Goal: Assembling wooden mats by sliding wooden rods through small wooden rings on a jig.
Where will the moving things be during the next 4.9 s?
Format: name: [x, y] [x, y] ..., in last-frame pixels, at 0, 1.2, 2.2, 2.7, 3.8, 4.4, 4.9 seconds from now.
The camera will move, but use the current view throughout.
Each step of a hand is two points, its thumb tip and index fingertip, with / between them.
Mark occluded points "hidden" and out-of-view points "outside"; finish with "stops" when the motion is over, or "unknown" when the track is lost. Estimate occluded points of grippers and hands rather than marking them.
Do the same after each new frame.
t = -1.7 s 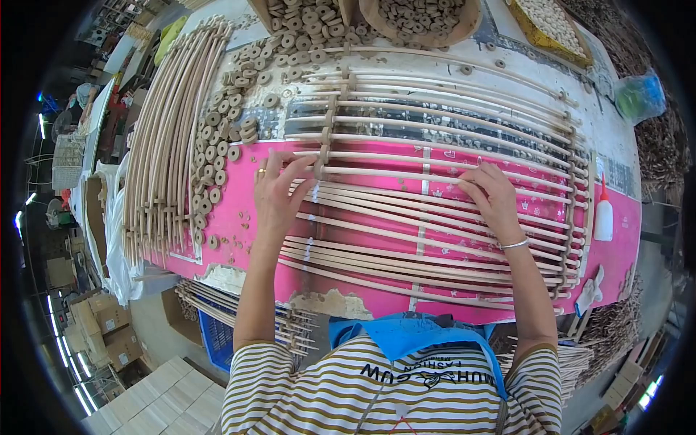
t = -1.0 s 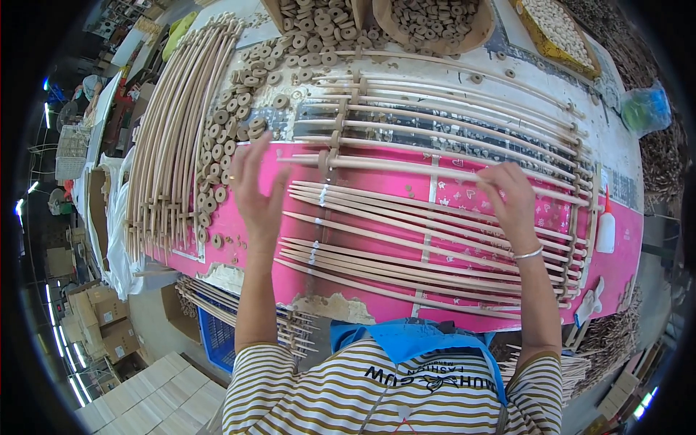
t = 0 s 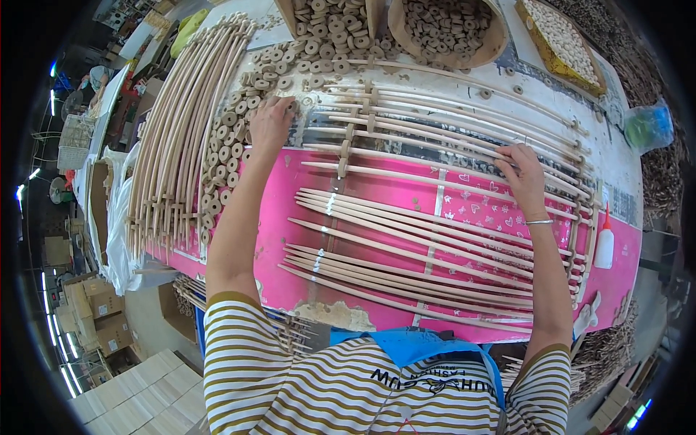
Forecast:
pointed wooden rod: [448, 219] [427, 209] [453, 209] [446, 206] [451, 205] [447, 164] [449, 166]
small brown wooden ring: [291, 107] [290, 177] [305, 180] [305, 183] [333, 185] [344, 147] [346, 148]
left hand: [291, 116]/[292, 97] [277, 180]/[288, 173] [311, 183]/[272, 152] [306, 191]/[291, 159] [328, 194]/[327, 168] [269, 152]/[257, 130] [273, 129]/[264, 114]
right hand: [498, 162]/[501, 152] [486, 225]/[489, 224] [470, 219]/[476, 210] [470, 211]/[474, 208] [479, 216]/[484, 208] [500, 175]/[504, 170] [499, 184]/[505, 176]

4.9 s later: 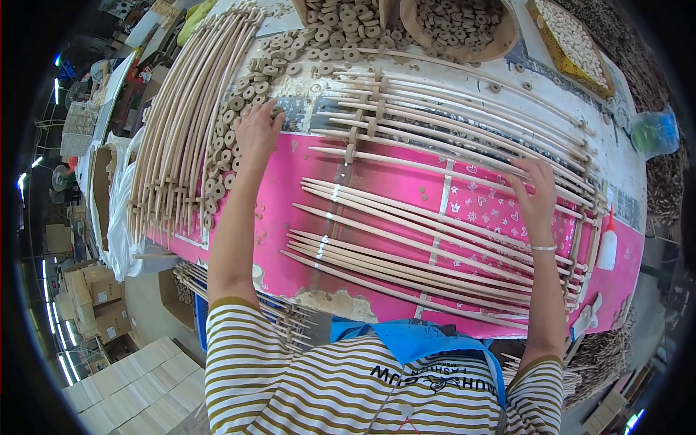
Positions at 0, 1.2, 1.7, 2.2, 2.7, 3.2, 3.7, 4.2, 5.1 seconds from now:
pointed wooden rod: [448, 220] [438, 205] [434, 198] [459, 200] [454, 199] [453, 196] [459, 172] [457, 163] [459, 165]
small brown wooden ring: [276, 113] [301, 165] [324, 167] [312, 167] [337, 175] [340, 174] [350, 147] [364, 143] [364, 143]
left hand: [280, 115]/[272, 100] [290, 164]/[298, 151] [316, 169]/[327, 160] [312, 169]/[321, 158] [326, 183]/[328, 154] [337, 184]/[342, 164] [297, 150]/[282, 124] [276, 136]/[266, 115] [288, 135]/[285, 118]
right hand: [507, 178]/[513, 171] [484, 224]/[486, 219] [483, 220]/[488, 212] [478, 208]/[484, 203] [484, 210]/[486, 204] [481, 207]/[487, 201] [504, 189]/[506, 184] [504, 179]/[507, 175] [476, 239]/[480, 234]

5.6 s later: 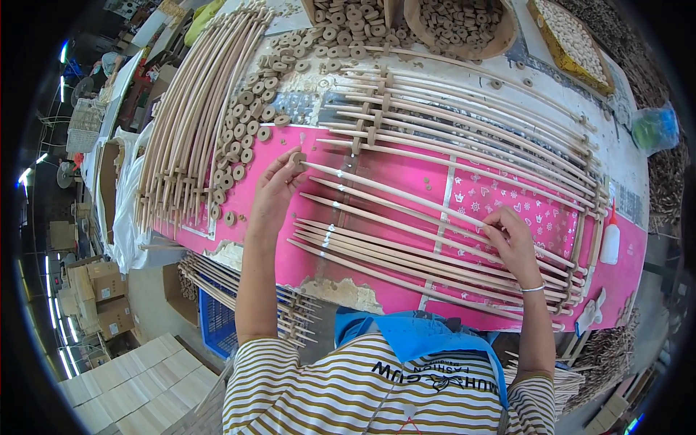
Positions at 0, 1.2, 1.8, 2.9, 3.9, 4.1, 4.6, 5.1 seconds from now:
pointed wooden rod: [439, 208] [460, 194] [457, 191] [462, 157] [462, 138] [476, 133] [476, 133] hidden
pointed wooden rod: [444, 224] [444, 224] [444, 224] [444, 224] [444, 224] [444, 224] [429, 214] [444, 227]
small brown wooden ring: [298, 162] [340, 166] [350, 170] [371, 138] hidden hidden hidden hidden
small brown wooden ring: [282, 120] [282, 120] [282, 120] [282, 120] hidden hidden [297, 183] [289, 183]
left hand: [293, 164]/[298, 150] [336, 168]/[305, 134] [340, 179]/[344, 155] [284, 146]/[279, 128] [296, 121]/[297, 118] [296, 117]/[295, 114] [296, 187]/[292, 178] [286, 187]/[283, 177]
right hand: [487, 228]/[490, 226] [481, 205]/[487, 198] [490, 202]/[492, 196] [528, 169]/[529, 162] [537, 161]/[540, 149] [519, 193]/[520, 178] [498, 224]/[497, 217] [493, 230]/[495, 227]

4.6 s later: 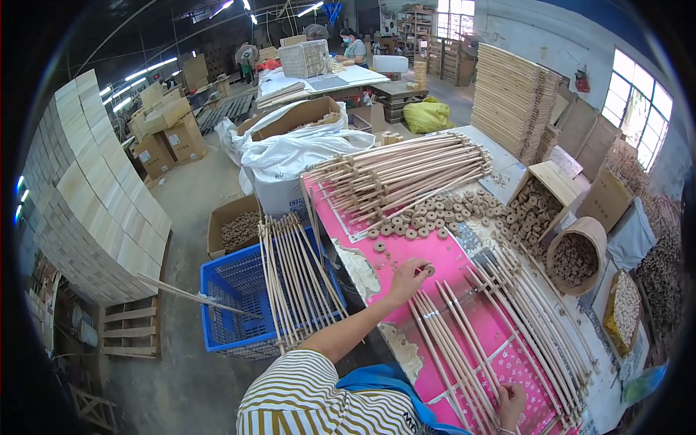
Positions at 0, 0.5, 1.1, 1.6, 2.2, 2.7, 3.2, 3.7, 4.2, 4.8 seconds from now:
pointed wooden rod: [480, 348] [489, 355] [490, 346] [495, 347] [500, 343] [507, 348] [502, 351] [502, 350] [498, 346] [504, 348]
small brown wooden ring: [428, 270] [423, 265] [437, 264] [444, 272] [450, 286] [455, 291] [441, 278] [440, 281] [431, 272] [443, 285]
left hand: [427, 271]/[429, 265] [424, 265]/[427, 259] [441, 268]/[443, 259] [449, 276]/[455, 266] [457, 290]/[464, 277] [462, 292]/[469, 282] [459, 289]/[466, 279] [456, 292]/[468, 282] [450, 285]/[462, 275] [456, 292]/[468, 282]
right hand: [502, 390]/[504, 386] [502, 386]/[503, 386] [503, 388]/[505, 388] [506, 384]/[509, 382] [511, 373]/[515, 370] [517, 367]/[518, 367] [511, 362]/[518, 362] [515, 363]/[520, 363] [513, 361]/[518, 361] [518, 366]/[522, 364]

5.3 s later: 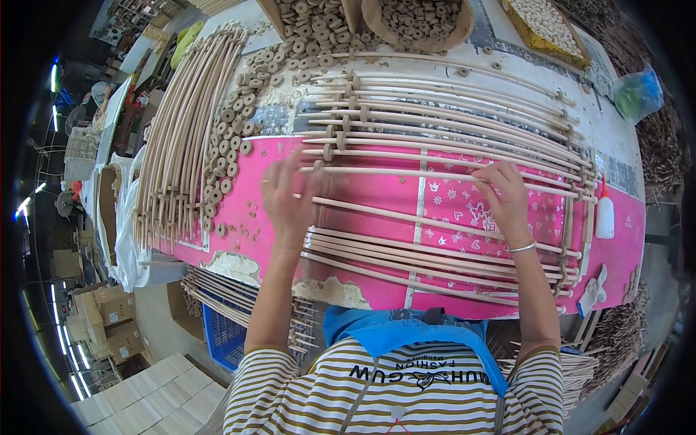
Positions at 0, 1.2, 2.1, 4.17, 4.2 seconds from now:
pointed wooden rod: [437, 174] [435, 150] [435, 148] hidden hidden
pointed wooden rod: [431, 222] [431, 222] [426, 220] [441, 185] [439, 184]
small brown wooden ring: [319, 169] [347, 142] [349, 141] hidden hidden
small brown wooden ring: [246, 147] [246, 147] [249, 150] [315, 171] [314, 172]
left hand: [312, 173]/[302, 148] [259, 174]/[251, 159] [257, 158]/[251, 148] [299, 170]/[296, 158] [297, 172]/[296, 163]
right hand: [480, 182]/[481, 174] [507, 160]/[510, 146] [472, 235]/[476, 227] [471, 191]/[475, 188] [469, 191]/[474, 187]

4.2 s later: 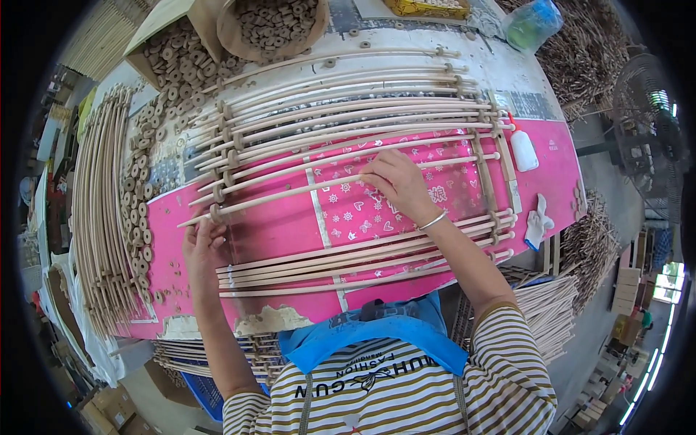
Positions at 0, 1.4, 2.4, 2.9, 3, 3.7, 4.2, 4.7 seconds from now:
pointed wooden rod: [348, 247] [348, 247] [348, 247] [348, 247] [345, 244] [342, 239] [335, 228] [333, 226]
small brown wooden ring: hidden hidden [148, 235] [148, 235] [149, 233] [167, 233] [186, 254] [189, 252]
left hand: [201, 219]/[199, 210] [233, 223]/[223, 202] [189, 231]/[175, 217] [164, 242]/[154, 229] [158, 231]/[148, 217] [172, 236]/[171, 227] [181, 255]/[188, 244] [184, 253]/[193, 243]
right hand: [365, 178]/[368, 172] [373, 176]/[375, 167] [380, 193]/[380, 180] [379, 240]/[381, 232] [379, 240]/[381, 234] [381, 237]/[383, 234] [379, 228]/[381, 225] [382, 225]/[383, 223]

